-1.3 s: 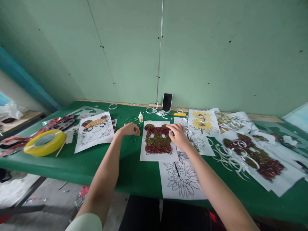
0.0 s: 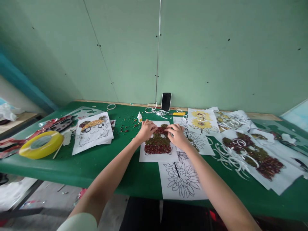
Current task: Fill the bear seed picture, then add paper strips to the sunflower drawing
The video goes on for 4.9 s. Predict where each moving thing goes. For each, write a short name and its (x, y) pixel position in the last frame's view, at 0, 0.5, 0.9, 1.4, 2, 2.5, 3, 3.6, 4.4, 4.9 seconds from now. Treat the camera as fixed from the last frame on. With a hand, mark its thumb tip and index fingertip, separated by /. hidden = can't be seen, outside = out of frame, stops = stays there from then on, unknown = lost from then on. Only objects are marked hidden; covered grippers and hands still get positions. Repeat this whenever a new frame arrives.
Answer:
left hand: (157, 128)/(157, 130) (149, 122)/(152, 124) stops
right hand: (169, 132)/(164, 132) (168, 136)/(161, 137) (167, 137)/(160, 137) (167, 137)/(160, 137) (167, 138)/(160, 138) (166, 137)/(159, 138) (166, 137)/(159, 137) (165, 139)/(158, 139) (165, 138)/(156, 135) (165, 137)/(156, 137)

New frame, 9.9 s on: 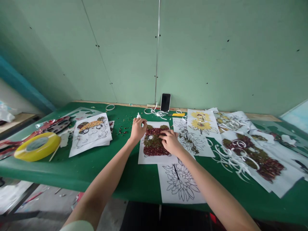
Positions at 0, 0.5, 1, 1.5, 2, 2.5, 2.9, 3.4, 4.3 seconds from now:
pinch of small dark seeds: hidden hidden hidden hidden hidden hidden (132, 128) (133, 128) (147, 137)
left hand: (145, 122)/(147, 123) (145, 122)/(147, 123) (144, 121)/(147, 123) (126, 123)/(127, 124) (132, 130)/(131, 129) (129, 125)/(130, 127) (132, 128)/(132, 128) (132, 128)/(133, 128) (149, 139)/(149, 140)
right hand: (163, 139)/(158, 139) (164, 140)/(158, 141) (163, 140)/(157, 140) (162, 139)/(157, 138) (166, 131)/(163, 134) stops

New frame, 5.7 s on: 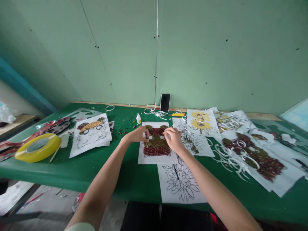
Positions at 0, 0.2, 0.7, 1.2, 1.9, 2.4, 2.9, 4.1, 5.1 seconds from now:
pinch of small dark seeds: hidden hidden hidden (137, 131) (144, 134) (149, 143) (150, 142) hidden hidden
left hand: (149, 141)/(148, 138) (149, 141)/(148, 141) (127, 124)/(126, 124) (137, 131)/(137, 131) (143, 135)/(143, 136) (149, 143)/(149, 146) (151, 145)/(151, 140) (150, 145)/(152, 139) (152, 143)/(152, 138)

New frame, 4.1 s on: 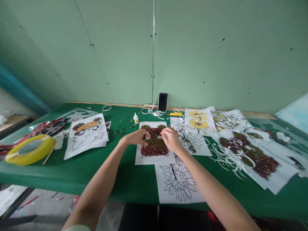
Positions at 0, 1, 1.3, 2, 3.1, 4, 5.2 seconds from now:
left hand: (148, 145)/(150, 140) (149, 144)/(150, 138) (150, 139)/(148, 135) (151, 146)/(150, 138) (136, 121)/(139, 120) stops
right hand: (163, 133)/(160, 137) (167, 130)/(165, 134) (167, 130)/(165, 134) (166, 131)/(164, 135) (153, 147)/(147, 144) (152, 148)/(146, 146) (148, 147)/(143, 142)

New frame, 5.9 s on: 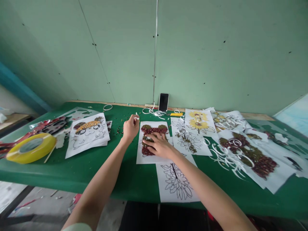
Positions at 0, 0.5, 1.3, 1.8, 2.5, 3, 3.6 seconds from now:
right hand: (148, 147)/(142, 142) (154, 144)/(147, 143) (151, 148)/(145, 145) (150, 148)/(144, 145) (155, 144)/(149, 144) (159, 145)/(150, 146) (159, 144)/(153, 143)

